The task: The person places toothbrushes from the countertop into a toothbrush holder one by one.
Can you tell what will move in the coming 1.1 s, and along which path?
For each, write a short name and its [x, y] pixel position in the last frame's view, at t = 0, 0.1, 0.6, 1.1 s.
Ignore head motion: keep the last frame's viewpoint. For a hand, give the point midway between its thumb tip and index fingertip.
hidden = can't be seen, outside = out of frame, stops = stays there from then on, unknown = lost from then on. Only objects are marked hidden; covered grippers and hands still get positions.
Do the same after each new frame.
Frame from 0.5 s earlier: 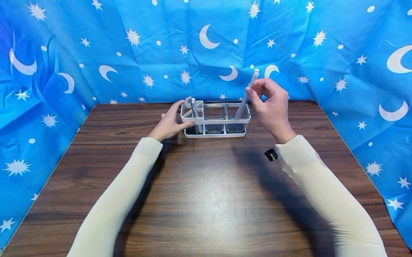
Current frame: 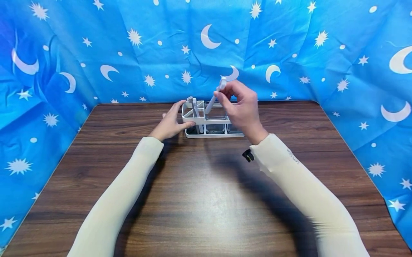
light gray toothbrush: [214, 98] [209, 100] [202, 106] [202, 111]
right hand: [214, 92] [209, 95] [198, 98] [199, 105]

